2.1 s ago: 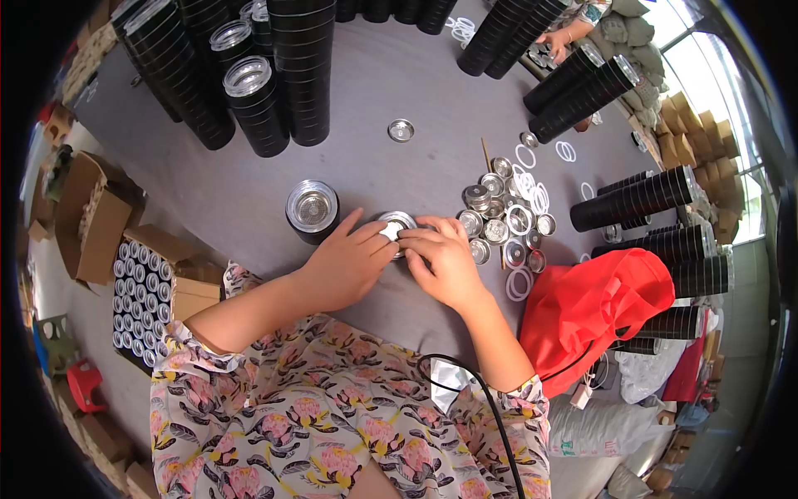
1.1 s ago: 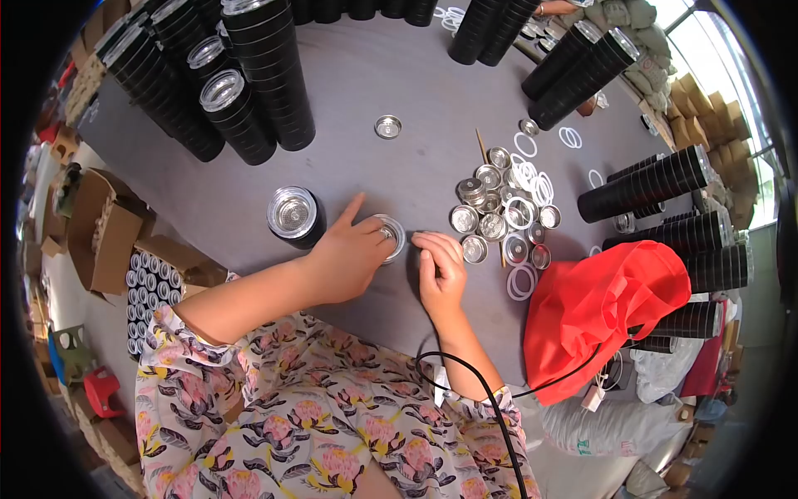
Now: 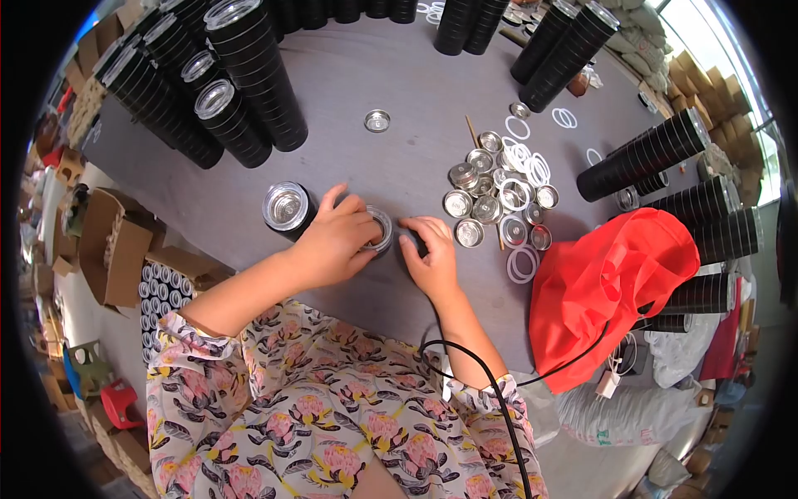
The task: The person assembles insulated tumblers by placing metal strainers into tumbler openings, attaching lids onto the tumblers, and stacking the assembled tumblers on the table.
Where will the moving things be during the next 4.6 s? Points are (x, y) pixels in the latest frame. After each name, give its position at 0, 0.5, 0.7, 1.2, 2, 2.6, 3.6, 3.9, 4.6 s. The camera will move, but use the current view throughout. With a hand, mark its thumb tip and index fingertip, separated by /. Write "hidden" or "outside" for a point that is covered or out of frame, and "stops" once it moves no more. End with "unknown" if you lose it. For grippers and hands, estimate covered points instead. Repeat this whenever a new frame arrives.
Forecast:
short stack of black lids: (289, 211) (289, 211) (289, 211) (289, 211) (289, 211) (289, 211) (338, 129) (349, 74) (342, 71)
black lid with clear rim: (370, 231) (283, 198) (282, 202) (279, 203) (279, 203) hidden hidden hidden hidden
black lid with clear rim: hidden (373, 233) (373, 233) (373, 233) (373, 233) (278, 187) (333, 113) (346, 58) (340, 51)
round metal strainer: (458, 203) (458, 203) (458, 203) (459, 203) (377, 236) (288, 185) (341, 116) (349, 61) hidden
left hand: (367, 256)/(374, 244) (271, 230)/(278, 216) (269, 232)/(275, 217) (442, 222)/(451, 214) (372, 267)/(382, 248) (278, 228)/(289, 213) (358, 161)/(326, 122) (368, 102)/(327, 82) (262, 146)/(222, 130)
right hand: (404, 239)/(404, 223) (403, 238)/(404, 223) (402, 240)/(402, 225) (480, 233)/(476, 220) (450, 239)/(446, 229) (452, 233)/(445, 226) (441, 237)/(435, 230) (441, 238)/(435, 229) (448, 232)/(442, 225)

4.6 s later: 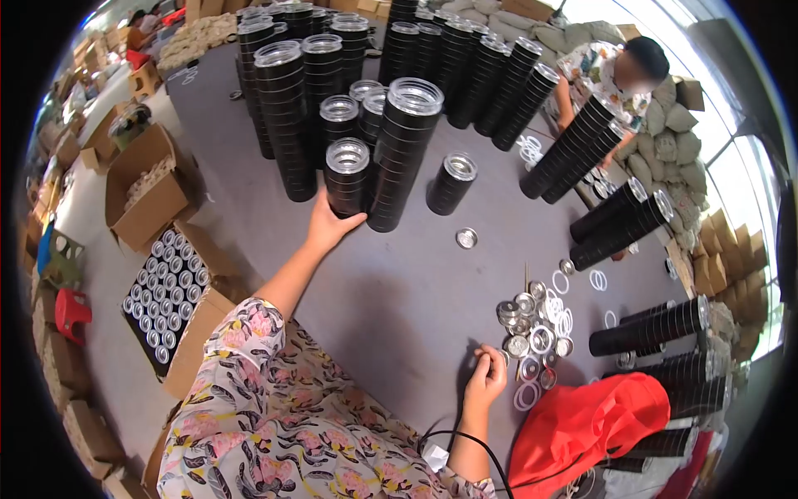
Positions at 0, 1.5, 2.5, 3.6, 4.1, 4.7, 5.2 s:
medium stack of black lids: (347, 178) (457, 339) stops
black lid with clear rim: hidden (454, 323) (481, 319) (379, 302) (379, 302) hidden hidden
black lid with clear rim: hidden hidden hidden (470, 328) (389, 280) (380, 293) (380, 293)
round metal strainer: (466, 237) (476, 254) (492, 320) (378, 297) hidden hidden hidden
round metal strainer: hidden (483, 341) (516, 349) (471, 328) (390, 275) (380, 294) (380, 294)
round metal strainer: hidden hidden hidden (496, 361) (494, 359) (465, 334) (463, 331)
left hand: (361, 215)/(329, 178) (460, 266)/(466, 260) (474, 332)/(479, 332) (447, 353)/(460, 342) (377, 293)/(384, 286) (435, 349)/(458, 336) (448, 355)/(450, 347)
right hand: (485, 355)/(482, 348) (471, 354)/(477, 350) (508, 363)/(514, 358) (541, 349)/(529, 346) (482, 367)/(490, 363) (466, 353)/(466, 345) (504, 351)/(509, 343)

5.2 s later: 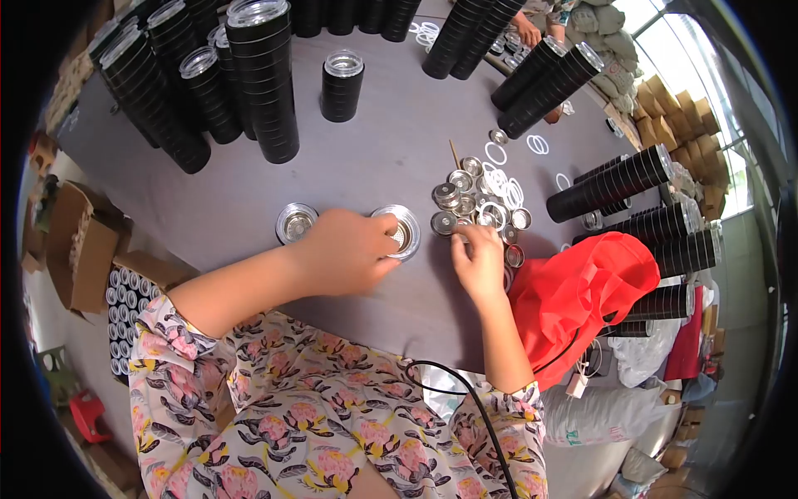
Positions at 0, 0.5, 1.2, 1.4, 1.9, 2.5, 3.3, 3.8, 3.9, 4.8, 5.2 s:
medium stack of black lids: (393, 237) (393, 237) (393, 237) (393, 237) (393, 237) (393, 237) (378, 258) (395, 263) (402, 272) (379, 259) (371, 259)
black lid with clear rim: (394, 232) (293, 224) (293, 218) (293, 218) (293, 218) (293, 218) hidden hidden hidden hidden hidden
black lid with clear rim: hidden (387, 236) (387, 236) (387, 236) (387, 236) (380, 227) (291, 228) (291, 228) (291, 228) hidden hidden
black lid with clear rim: hidden hidden hidden hidden hidden hidden (378, 243) (392, 250) (392, 240) (290, 214) (290, 214)
round metal strainer: (395, 232) (292, 220) hidden hidden hidden hidden hidden hidden hidden hidden hidden
round metal strainer: (444, 223) (440, 215) (431, 212) (433, 212) (391, 238) (382, 222) (291, 228) (291, 228) (291, 228) hidden hidden
round metal strainer: hidden hidden hidden hidden (462, 233) (461, 214) (418, 255) (438, 235) (442, 236) (415, 236) (377, 254)
left hand: (386, 264)/(385, 254) (291, 247)/(296, 234) (329, 252)/(338, 232) (358, 248)/(368, 222) (375, 260)/(378, 252) (374, 251)/(378, 242) (371, 269)/(375, 257) (375, 280)/(380, 270) (369, 266)/(371, 254) (386, 291)/(372, 226) (377, 283)/(370, 226)
right hand: (454, 240)/(456, 230) (437, 229)/(441, 207) (420, 227)/(437, 202) (428, 228)/(438, 197) (470, 237)/(470, 223) (460, 229)/(464, 222) (413, 274)/(415, 264) (432, 256)/(435, 243) (437, 253)/(445, 243) (412, 251)/(419, 248) (382, 278)/(384, 265)

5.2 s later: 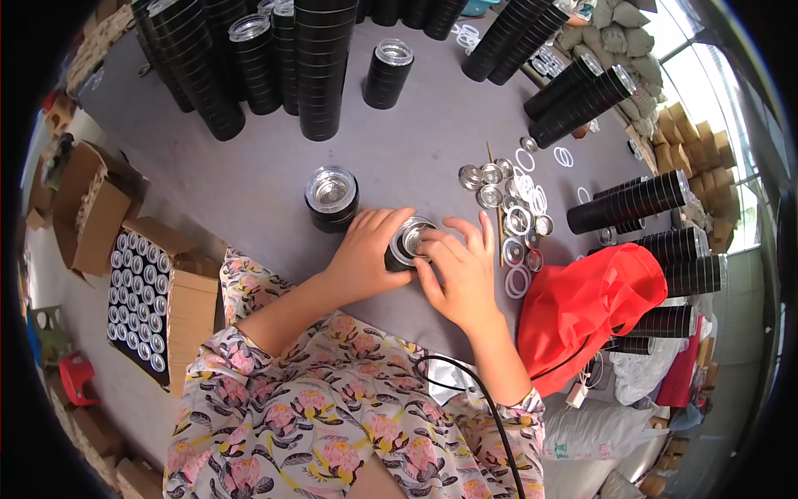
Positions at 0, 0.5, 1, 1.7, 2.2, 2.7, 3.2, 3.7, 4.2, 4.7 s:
black lid with clear rim: (413, 241) (416, 243) (414, 243) (341, 192) (338, 190) (338, 190) (338, 190) hidden hidden hidden
black lid with clear rim: hidden hidden hidden (415, 244) (415, 244) (415, 244) (415, 244) (356, 171) (344, 181) (340, 182)
round metal strainer: (416, 240) (418, 243) (415, 242) (341, 192) (339, 191) (339, 191) (339, 191) hidden hidden hidden
round metal strainer: hidden hidden hidden (490, 195) (480, 204) (417, 242) (414, 244) (354, 165) (344, 181) (340, 184)
round metal strainer: hidden hidden hidden hidden hidden (478, 223) (475, 220) (434, 244) (408, 252) (408, 248)
left hand: (411, 269)/(413, 211) (412, 274)/(416, 214) (418, 277)/(416, 215) (344, 220)/(326, 162) (355, 267)/(349, 228) (401, 273)/(418, 250) (404, 276)/(400, 269) (343, 200)/(352, 185) (334, 212)/(349, 197) (399, 284)/(413, 261)
right hand: (419, 263)/(423, 251) (415, 275)/(419, 256) (404, 277)/(416, 258) (450, 246)/(452, 229) (473, 212)/(484, 214) (421, 265)/(419, 259) (469, 234)/(473, 221) (437, 264)/(437, 248) (410, 281)/(412, 260) (410, 274)/(408, 263)

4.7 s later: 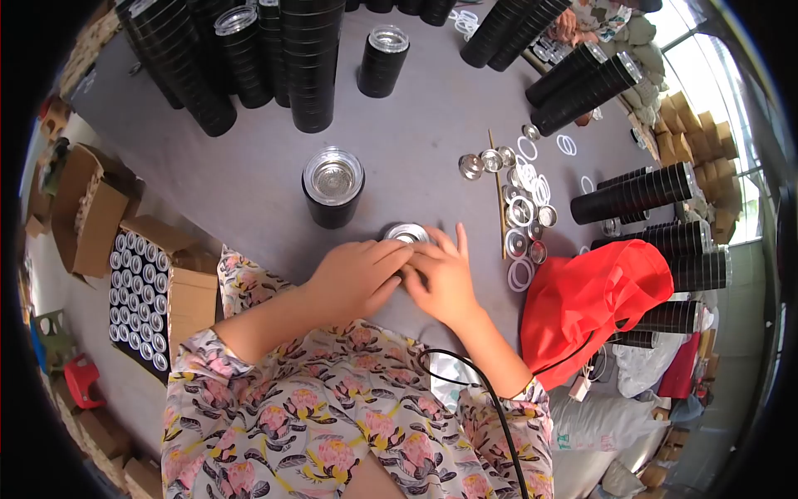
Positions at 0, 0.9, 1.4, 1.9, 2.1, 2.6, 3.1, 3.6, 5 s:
stack of black lids with strainers: (333, 187) (333, 187) (333, 187) (333, 187) (333, 187) (333, 187) (333, 187) (333, 187) (401, 87)
black lid with clear rim: (405, 245) (336, 164) (331, 169) (331, 169) (331, 169) (331, 169) (331, 169) hidden hidden
black lid with clear rim: hidden (412, 254) (412, 254) (412, 254) (412, 254) (412, 254) (419, 254) (339, 163) (411, 56)
round metal strainer: (405, 243) (335, 163) (331, 172) (331, 172) (331, 172) (331, 172) (331, 172) hidden hidden
round metal strainer: (470, 166) (472, 162) (475, 199) (453, 252) (424, 257) (424, 256) (432, 254) (344, 167) (412, 56)
round metal strainer: hidden hidden hidden (470, 247) (476, 251) (473, 252) (455, 255) stops
left hand: (397, 282)/(411, 258) (320, 189)/(335, 170) (384, 291)/(401, 271) (432, 276)/(440, 267) (410, 276)/(414, 268) (402, 286)/(406, 278) (401, 282)/(416, 265) (317, 197)/(332, 181) (401, 144)/(383, 95)
right hand: (408, 270)/(407, 258) (463, 172)/(475, 148) (482, 187)/(474, 188) (495, 236)/(469, 227) (499, 242)/(478, 232) (484, 247)/(473, 233) (444, 270)/(448, 256) stops

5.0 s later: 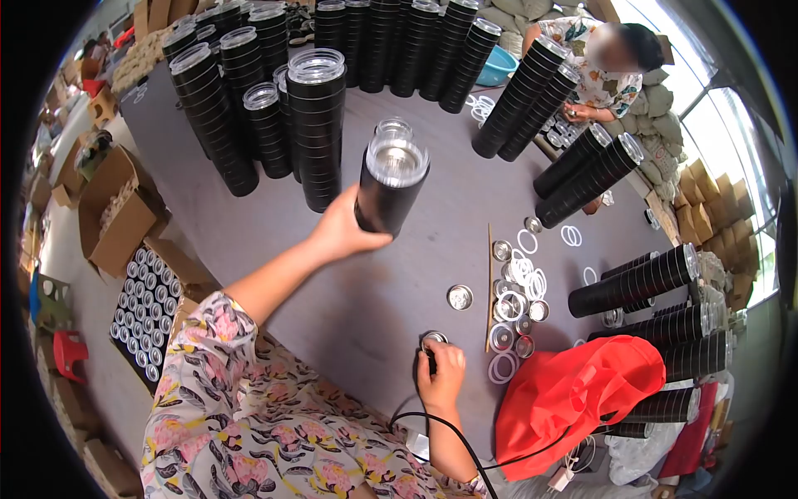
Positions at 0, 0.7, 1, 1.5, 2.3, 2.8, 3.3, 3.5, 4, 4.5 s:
tall stack of black lids: (318, 130) (318, 130) (318, 130) (318, 130) (335, 143) (363, 184) (379, 205) (384, 244) (373, 278) (400, 274)
stack of black lids with strainers: (391, 185) (407, 85) stops
black lid with clear rim: (397, 158) (414, 52) stops
round metal strainer: (434, 343) (434, 344) (435, 344) (433, 345) (436, 343) (438, 342) (450, 341) (450, 338) (481, 313) (477, 314)
left hand: (388, 238)/(378, 190) (412, 134)/(390, 102) (414, 136)/(393, 108) (392, 220)/(380, 175) (339, 218)/(314, 180) (356, 257)/(338, 213) (368, 282)/(356, 234) (372, 313)/(373, 271) (345, 260)/(364, 252) (431, 297)/(438, 294)
right hand: (421, 355)/(426, 341) (421, 356)/(425, 342) (421, 356)/(424, 342) (423, 357)/(425, 343) (424, 354)/(429, 342) (425, 355)/(429, 341) (434, 352)/(441, 339) (439, 354)/(445, 341) (476, 323)/(480, 319) (472, 325)/(474, 325)

